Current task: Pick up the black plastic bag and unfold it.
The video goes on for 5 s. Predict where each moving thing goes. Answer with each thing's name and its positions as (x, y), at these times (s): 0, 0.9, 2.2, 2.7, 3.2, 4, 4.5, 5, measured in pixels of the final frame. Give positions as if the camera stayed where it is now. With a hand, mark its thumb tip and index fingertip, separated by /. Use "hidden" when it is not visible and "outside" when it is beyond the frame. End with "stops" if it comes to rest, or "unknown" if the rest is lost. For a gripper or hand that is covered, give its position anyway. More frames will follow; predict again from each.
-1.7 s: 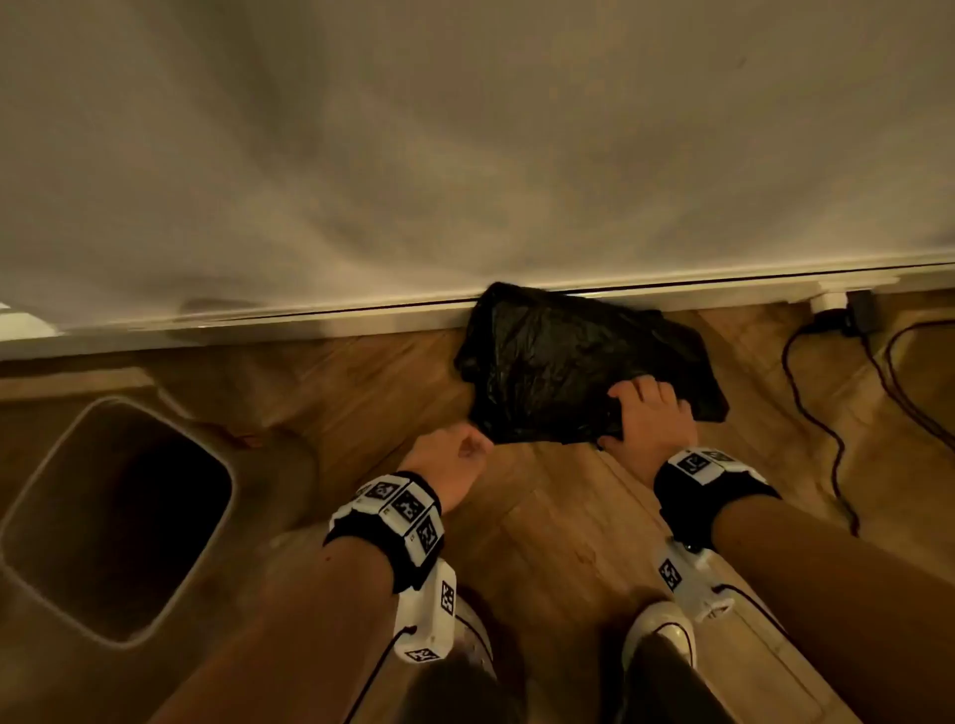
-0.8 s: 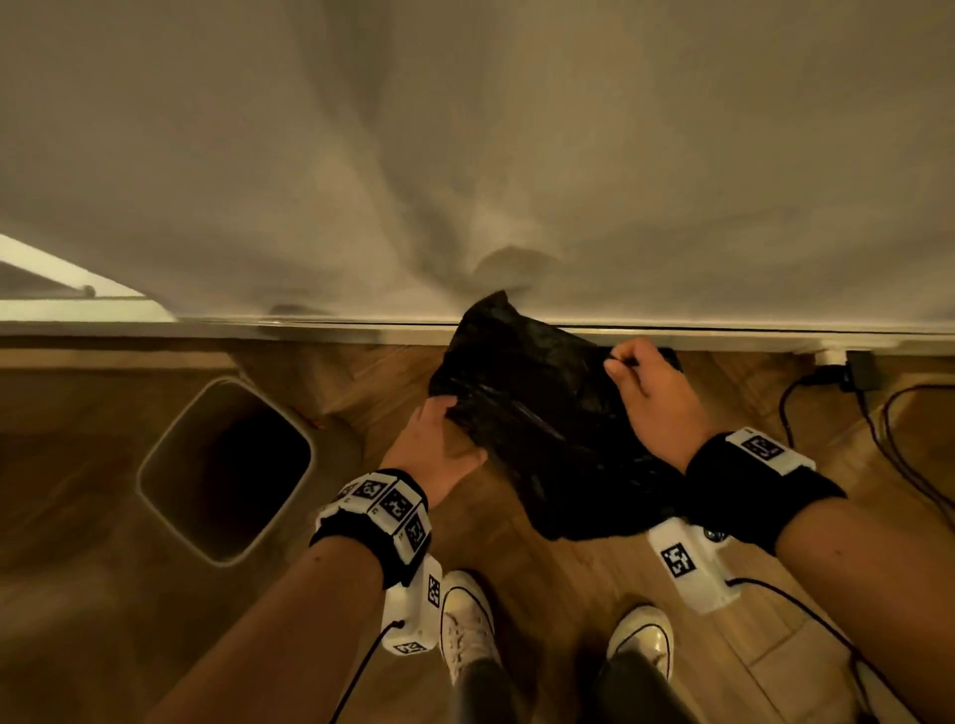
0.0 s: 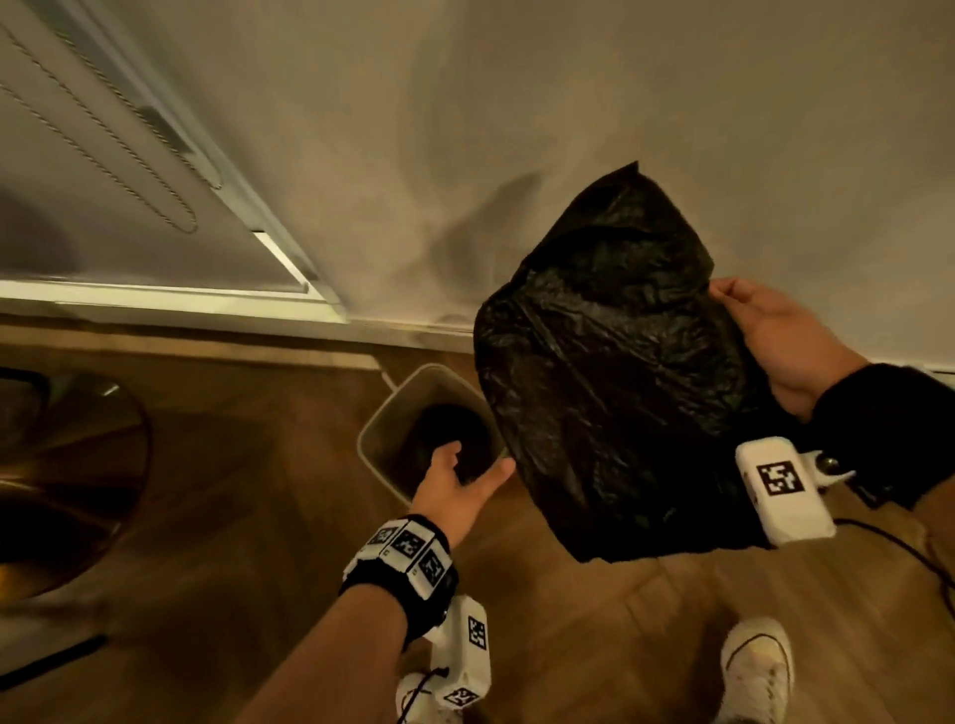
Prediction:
black plastic bag: (619, 381) (600, 421) (639, 488) (639, 466) (619, 434) (648, 462) (675, 415) (648, 503)
left hand: (515, 459)/(462, 438) (568, 393)/(564, 406) (662, 420)/(645, 420) (649, 317)/(649, 343) (582, 280)/(588, 264) (635, 368)/(640, 347) (477, 326)/(491, 319) (730, 482)/(760, 369)
right hand: (705, 287)/(694, 300) (716, 315)/(710, 314) (703, 387)/(678, 354) (741, 477)/(807, 380) (696, 489)/(682, 458) (726, 449)/(818, 351) unknown

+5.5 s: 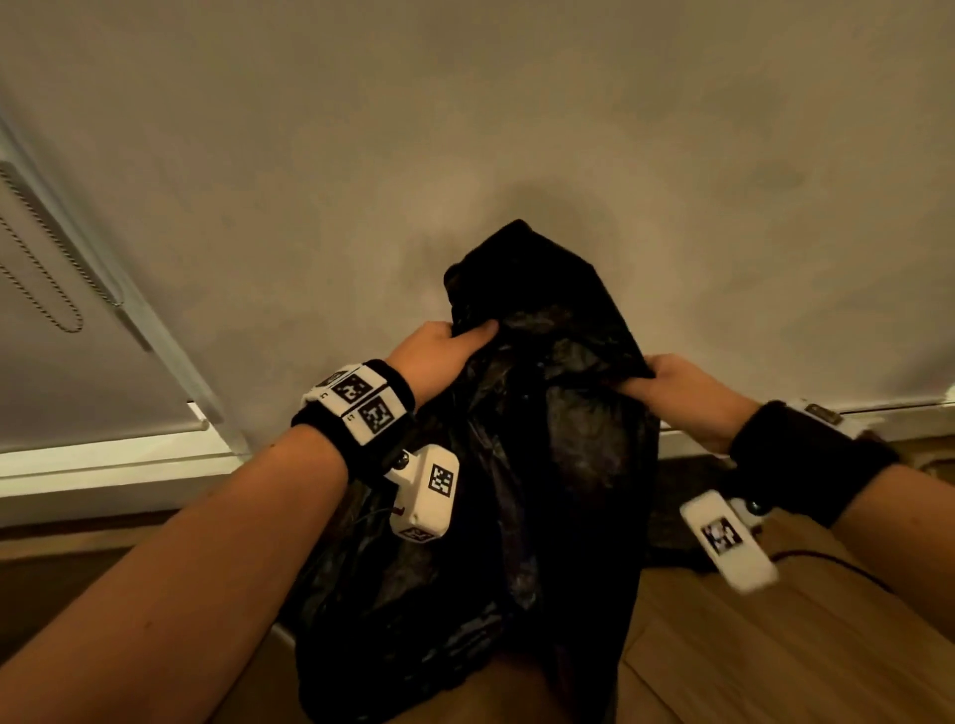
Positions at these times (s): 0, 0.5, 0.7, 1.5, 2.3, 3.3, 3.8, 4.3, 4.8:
black plastic bag: (507, 478) (544, 510) (542, 508) (542, 517) (562, 543) (558, 557) (549, 518) (559, 540) (545, 471)
left hand: (507, 316)/(493, 356) (518, 340)/(523, 367) (498, 365)/(502, 397) (432, 379)/(412, 364) (520, 392)/(515, 419) (483, 421)/(472, 438) (417, 438)/(419, 435) (532, 449)/(507, 450) (463, 393)/(465, 405)
right hand: (596, 386)/(591, 379) (513, 384)/(536, 398) (566, 364)/(553, 383) (618, 343)/(595, 362) (576, 334)/(592, 303) (552, 376)/(550, 380) (619, 361)/(598, 381) (547, 357)/(545, 382) (572, 434)/(555, 442)

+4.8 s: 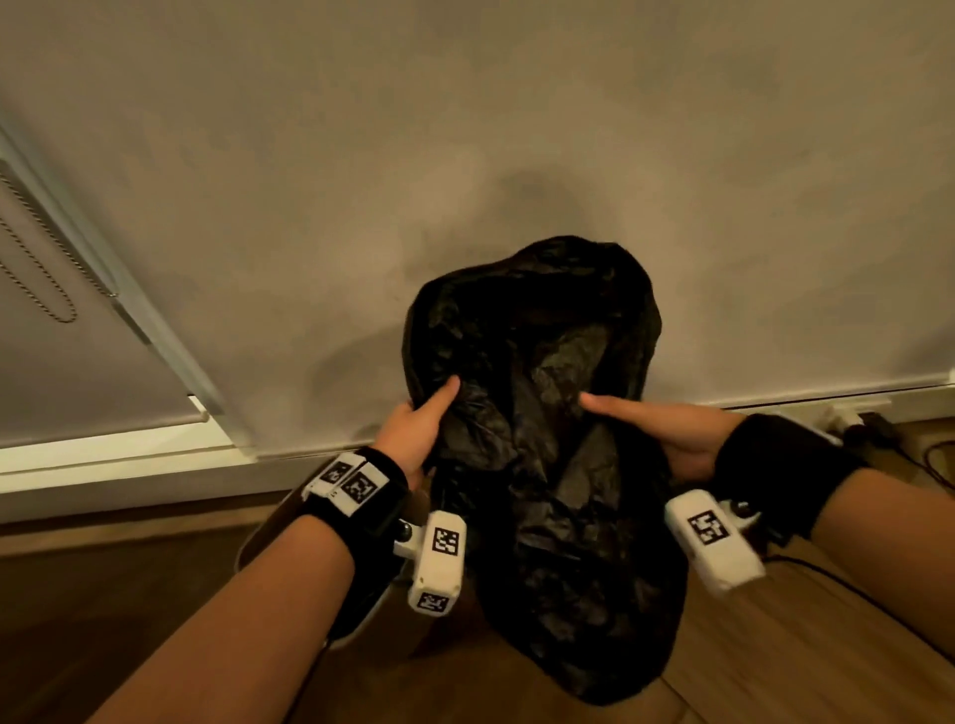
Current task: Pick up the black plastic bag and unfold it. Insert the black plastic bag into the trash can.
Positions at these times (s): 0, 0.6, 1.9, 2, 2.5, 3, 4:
black plastic bag: (549, 455) (550, 453) (561, 480) (562, 474) (554, 491) (506, 466) (196, 420)
left hand: (465, 378)/(467, 391) (414, 383)/(437, 384) (441, 479)/(454, 394) (453, 467)/(449, 393) (551, 415)/(467, 354) (462, 389)/(481, 366) (60, 405)/(81, 381)
right hand: (577, 417)/(559, 427) (624, 369)/(604, 384) (685, 404)/(666, 412) (676, 393)/(655, 395) (534, 474)/(494, 439) (635, 420)/(628, 292) (376, 337)/(378, 357)

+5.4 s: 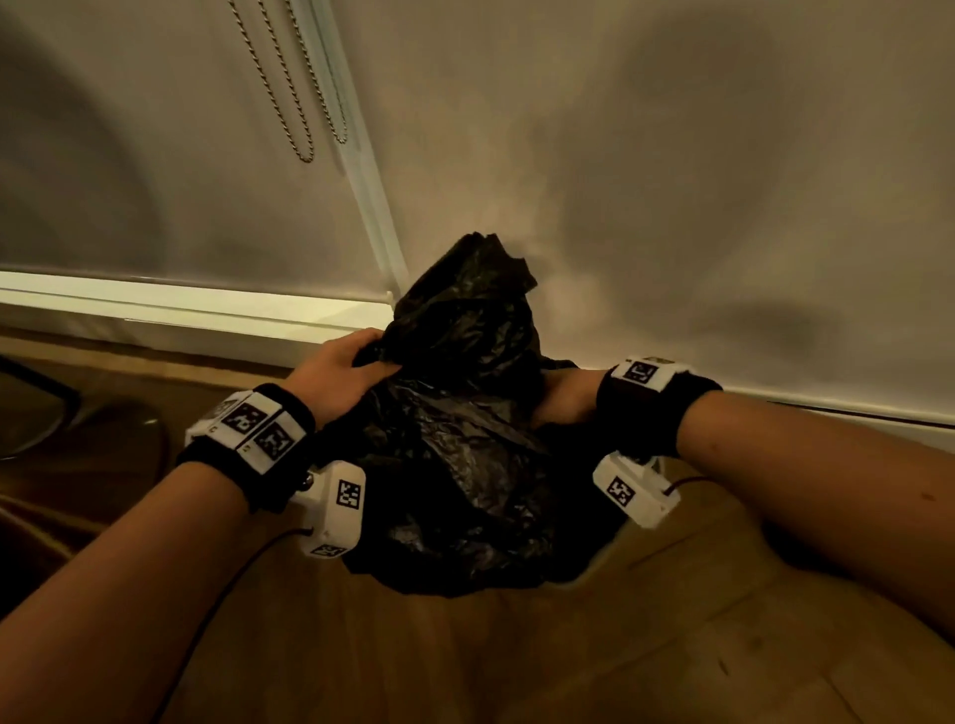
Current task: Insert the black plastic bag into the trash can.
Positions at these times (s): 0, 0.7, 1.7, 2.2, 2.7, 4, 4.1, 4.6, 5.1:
black plastic bag: (463, 440) (515, 445) (564, 471) (577, 436) (559, 456) (557, 464) (571, 466) (580, 446) (595, 469)
left hand: (403, 359)/(412, 345) (459, 342)/(461, 347) (465, 448)/(476, 410) (469, 485)/(440, 406) (438, 471)/(430, 463) (451, 476)/(431, 478) (474, 457)/(461, 453) (474, 413)/(465, 409) (488, 427)/(497, 415)
right hand: (524, 421)/(514, 393) (519, 361)/(513, 359) (666, 409)/(692, 314) (572, 469)/(553, 434) (568, 459)/(554, 399) (536, 391)/(530, 395) (555, 412)/(528, 373) (565, 480)/(545, 466) (581, 464)/(554, 459)

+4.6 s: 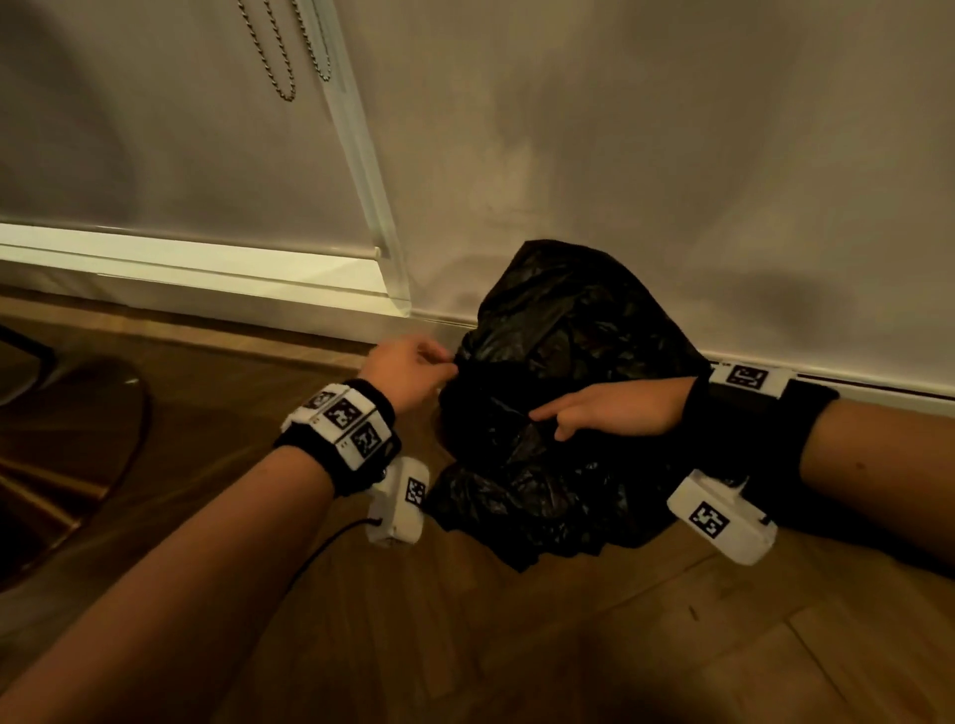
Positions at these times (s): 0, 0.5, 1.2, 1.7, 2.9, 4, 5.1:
black plastic bag: (567, 403) (582, 425) (577, 413) (573, 421) (572, 419) (554, 450) (554, 502)
left hand: (462, 370)/(453, 366) (476, 384)/(485, 373) (446, 366)/(438, 376) (477, 428)/(472, 428) (482, 446)/(472, 446) (395, 372)/(424, 403) (446, 462)/(448, 444)
right hand: (552, 435)/(532, 423) (568, 419)/(541, 415) (534, 578)/(463, 500) (535, 520)/(517, 480) (570, 485)/(547, 451) (624, 503)/(579, 433) (613, 433)/(597, 375)

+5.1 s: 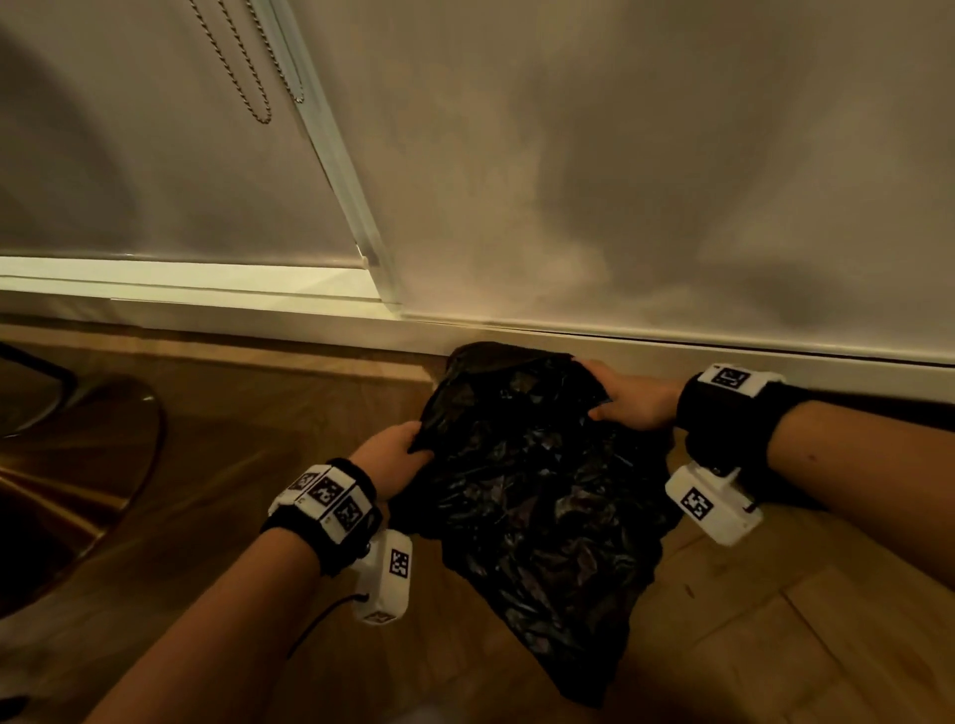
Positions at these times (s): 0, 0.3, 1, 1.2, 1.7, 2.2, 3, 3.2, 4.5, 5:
black plastic bag: (537, 485) (534, 444) (564, 479) (571, 492) (574, 518) (565, 504) (515, 449) (505, 441) (540, 438) (529, 441)
left hand: (432, 452)/(435, 436) (420, 438)/(427, 435) (455, 450)/(470, 409) (471, 447)/(494, 402) (485, 462)/(517, 409) (455, 462)/(480, 413) (501, 535)/(501, 513) (499, 522)/(507, 505) (529, 503)/(543, 461) (474, 505)/(498, 506)
right hand: (590, 416)/(575, 361) (575, 380)/(597, 306) (556, 489)/(524, 454) (529, 540)/(532, 495) (515, 456)/(501, 478) (594, 503)/(586, 444) (577, 525)/(568, 499) (601, 494)/(577, 480) (531, 522)/(535, 485) (604, 523)/(585, 454)

